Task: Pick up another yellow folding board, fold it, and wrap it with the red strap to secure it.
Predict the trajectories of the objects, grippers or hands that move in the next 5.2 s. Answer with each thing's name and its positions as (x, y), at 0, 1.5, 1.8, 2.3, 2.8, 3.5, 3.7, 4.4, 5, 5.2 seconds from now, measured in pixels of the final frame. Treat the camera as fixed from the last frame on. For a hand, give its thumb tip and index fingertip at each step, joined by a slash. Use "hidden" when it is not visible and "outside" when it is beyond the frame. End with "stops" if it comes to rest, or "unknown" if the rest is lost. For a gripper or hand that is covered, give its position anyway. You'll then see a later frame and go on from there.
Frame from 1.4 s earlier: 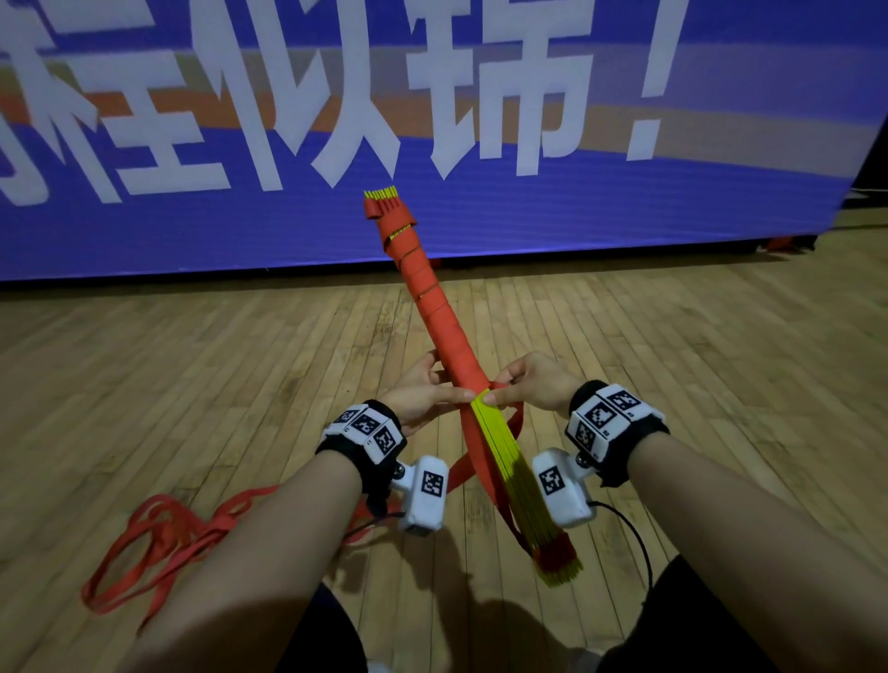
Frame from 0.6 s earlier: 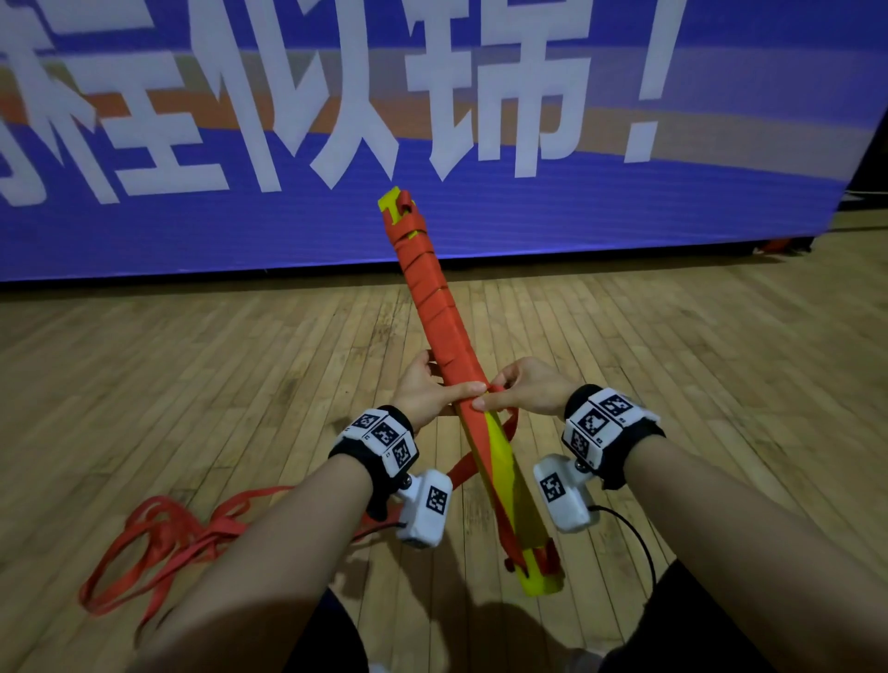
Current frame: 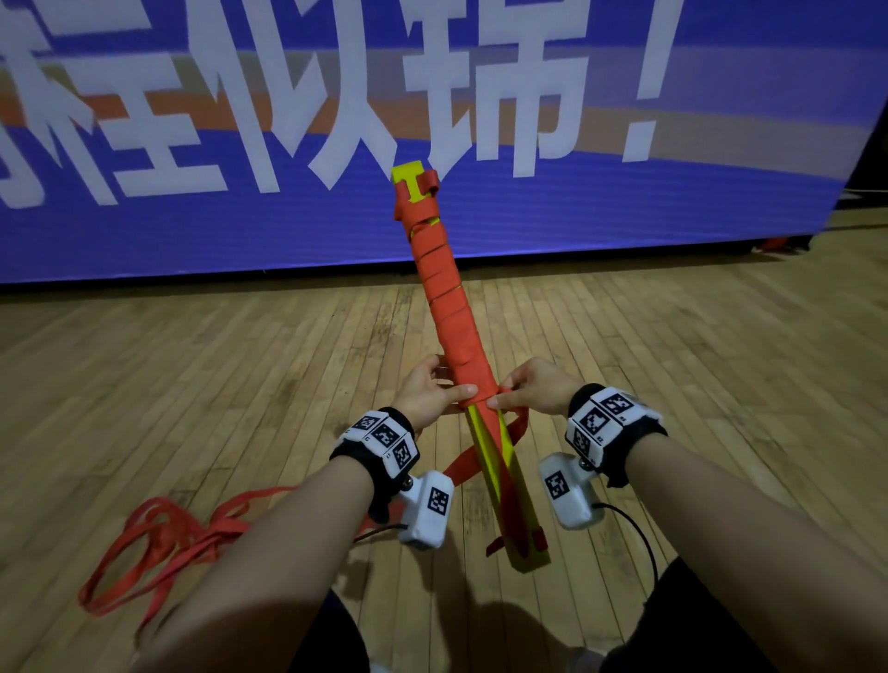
left hand: (475, 388)/(458, 367) (486, 382)/(451, 352) (482, 395)/(457, 356) (481, 396)/(463, 356) (482, 389)/(450, 351) (476, 401)/(463, 348) (480, 397)/(474, 361) (485, 387)/(479, 364) (487, 390)/(472, 360) (484, 397)/(472, 359)
right hand: (485, 402)/(497, 408) (470, 419)/(489, 403) (475, 415)/(493, 406) (486, 409)/(496, 408) (485, 408)/(494, 406) (498, 406)/(509, 401) (499, 400)/(509, 396) (495, 401)/(495, 399) (484, 412)/(501, 409) (492, 411)/(503, 404)

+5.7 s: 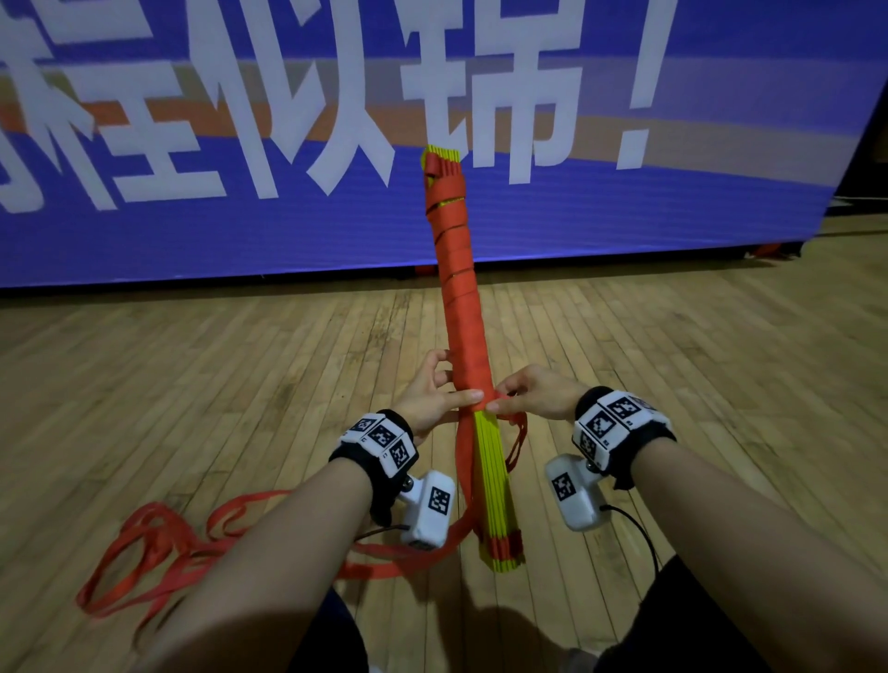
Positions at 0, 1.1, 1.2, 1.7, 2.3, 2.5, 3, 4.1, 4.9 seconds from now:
yellow folding board bundle: (470, 357) (465, 352) (465, 356) (462, 345) (468, 344) (465, 340) (457, 337) (473, 342) (458, 345)
right hand: (486, 405)/(490, 413) (475, 408)/(492, 411) (476, 407)/(492, 412) (490, 405)/(496, 421) (493, 415)/(512, 413) (496, 411)/(515, 409) (505, 390)/(497, 402) (494, 405)/(495, 405) (485, 406)/(492, 403)

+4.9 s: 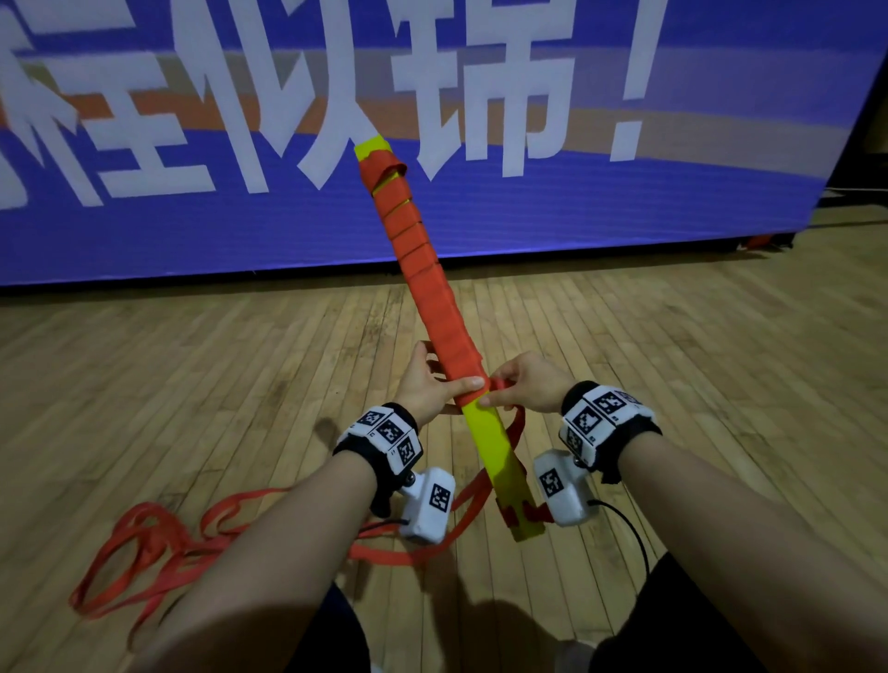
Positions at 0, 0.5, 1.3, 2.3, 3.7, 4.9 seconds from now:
yellow folding board bundle: (451, 340) (461, 338) (461, 341) (456, 324) (457, 325) (449, 309)
right hand: (478, 400)/(485, 398) (484, 397)/(493, 400) (487, 396)/(495, 399) (487, 397)/(489, 398) (487, 402)/(492, 402) (505, 388)/(498, 395)

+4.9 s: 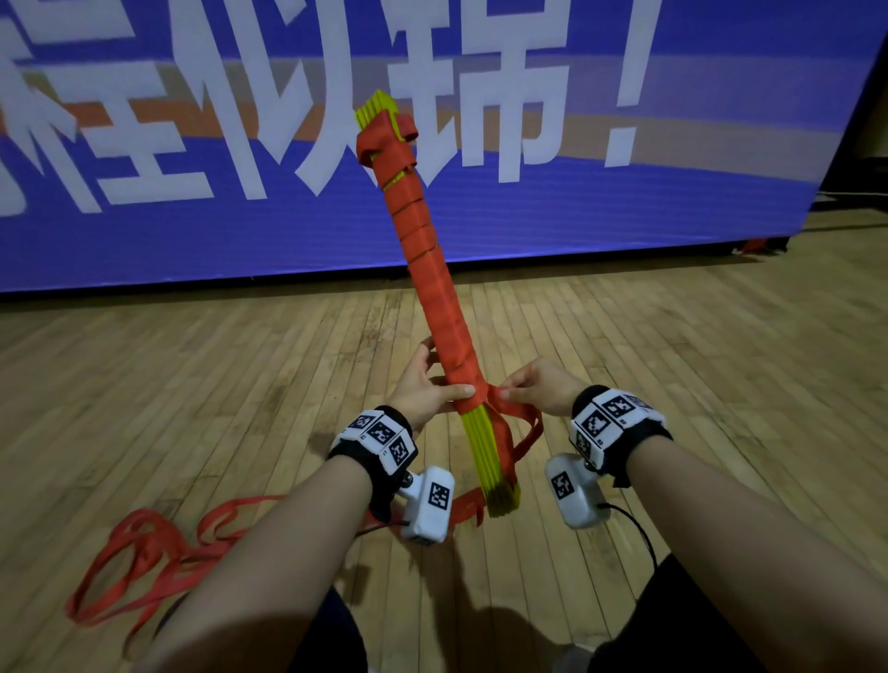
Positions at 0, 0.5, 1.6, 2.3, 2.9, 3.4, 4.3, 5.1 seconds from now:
yellow folding board bundle: (444, 314) (443, 315) (442, 334) (434, 322) (447, 322) (446, 316) (428, 306) (450, 334)
right hand: (500, 391)/(493, 398) (474, 411)/(491, 413) (490, 395)/(492, 405) (478, 409)/(491, 408) (491, 405)/(498, 406) (502, 391)/(497, 405) (459, 405)/(483, 411) (474, 402)/(488, 409)

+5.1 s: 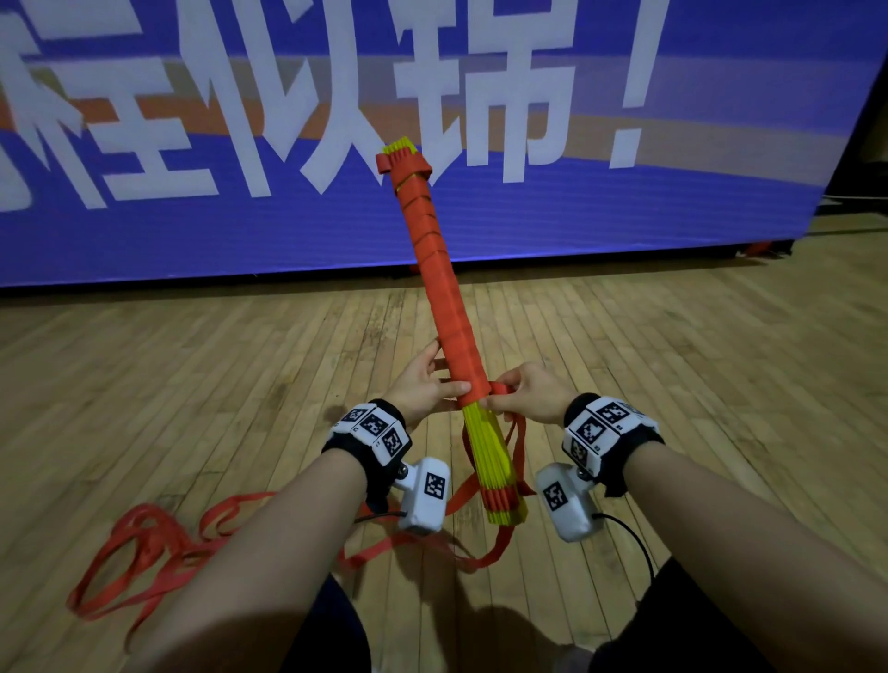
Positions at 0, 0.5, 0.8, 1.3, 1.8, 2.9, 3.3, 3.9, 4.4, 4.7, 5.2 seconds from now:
yellow folding board bundle: (455, 333) (454, 322) (450, 325) (448, 316) (448, 313) (449, 306) (452, 299) (445, 300) (460, 306) (462, 303) (457, 311)
left hand: (471, 389)/(453, 342) (475, 389)/(456, 342) (476, 386)/(453, 347) (476, 388)/(447, 344) (482, 389)/(448, 339) (489, 380)/(454, 338) (475, 385)/(452, 335) (475, 379)/(444, 333) (469, 391)/(453, 340) stops
right hand: (478, 401)/(492, 408) (483, 404)/(489, 411) (489, 396)/(487, 398) (478, 405)/(470, 393) (479, 393)/(478, 380) (476, 393)/(480, 385) (482, 398)/(487, 388) (477, 391)/(476, 379) stops

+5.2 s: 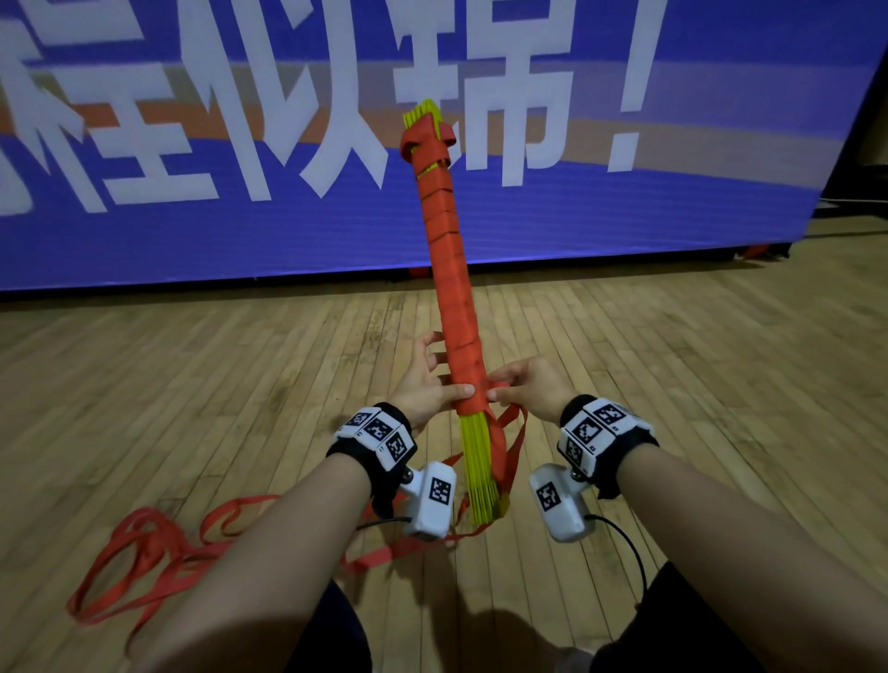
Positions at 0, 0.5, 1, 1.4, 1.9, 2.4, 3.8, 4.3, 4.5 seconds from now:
yellow folding board bundle: (458, 314) (443, 315) (448, 306) (438, 303) (445, 303) (443, 309) (460, 308) stops
right hand: (487, 394)/(481, 384) (486, 400)/(482, 402) (481, 399)/(494, 398) (479, 393)/(486, 388) (482, 396)/(493, 385) (475, 396)/(488, 381) (488, 398)/(496, 397) stops

